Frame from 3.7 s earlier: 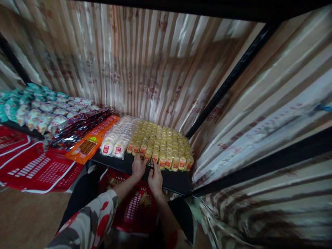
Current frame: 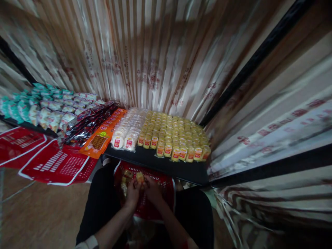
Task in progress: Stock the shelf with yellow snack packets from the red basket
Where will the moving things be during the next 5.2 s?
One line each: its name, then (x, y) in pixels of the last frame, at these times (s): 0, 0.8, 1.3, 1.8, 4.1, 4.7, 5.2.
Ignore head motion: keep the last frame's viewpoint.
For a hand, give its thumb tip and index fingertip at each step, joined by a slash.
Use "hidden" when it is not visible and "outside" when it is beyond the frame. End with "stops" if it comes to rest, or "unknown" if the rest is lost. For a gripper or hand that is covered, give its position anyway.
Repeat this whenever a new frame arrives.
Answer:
yellow snack packet: (140, 178) (149, 146) (154, 146) stops
left hand: (141, 181)/(139, 180) (148, 150)/(147, 146) (152, 149)/(150, 143) (152, 150)/(153, 148) (137, 185)/(137, 182) unknown
right hand: (145, 183)/(140, 177) (159, 162)/(157, 153) stops

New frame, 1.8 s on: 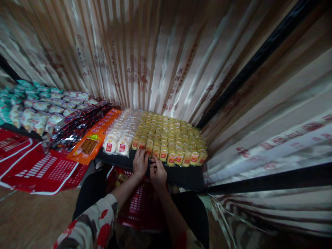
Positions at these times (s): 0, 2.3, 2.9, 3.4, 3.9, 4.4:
yellow snack packet: hidden hidden (132, 184) (137, 183) (138, 188) (138, 194)
left hand: (147, 154)/(148, 152) (131, 190)/(132, 186) unknown

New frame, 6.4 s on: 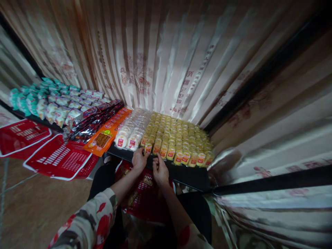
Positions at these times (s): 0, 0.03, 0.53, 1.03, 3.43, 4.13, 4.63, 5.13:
yellow snack packet: hidden hidden hidden hidden hidden hidden (147, 185) (138, 157)

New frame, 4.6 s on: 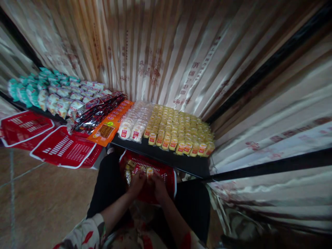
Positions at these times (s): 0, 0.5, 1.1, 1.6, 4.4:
yellow snack packet: (149, 174) (140, 148) (147, 135) stops
left hand: (145, 174)/(146, 173) (138, 151)/(138, 147) (145, 137)/(144, 133) (145, 134)/(144, 129) unknown
right hand: (150, 175)/(150, 170) (151, 153)/(145, 143) (156, 151)/(151, 139) (156, 150)/(151, 139) unknown

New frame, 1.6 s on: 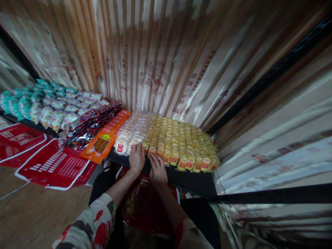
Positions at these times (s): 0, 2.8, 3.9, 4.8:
yellow snack packet: hidden hidden (149, 189) (158, 201)

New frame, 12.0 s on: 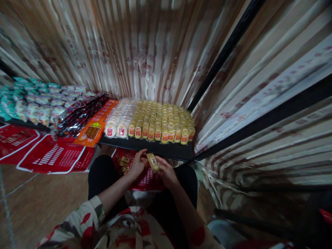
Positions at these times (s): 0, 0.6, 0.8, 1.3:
yellow snack packet: (153, 163) (158, 159) (159, 156) (174, 151)
left hand: (145, 161)/(148, 151) (156, 157)/(156, 151) (155, 156)/(154, 149) (170, 156)/(168, 153)
right hand: (157, 163)/(155, 158) (167, 161)/(161, 160) (170, 159)/(165, 157) (175, 154)/(178, 150)

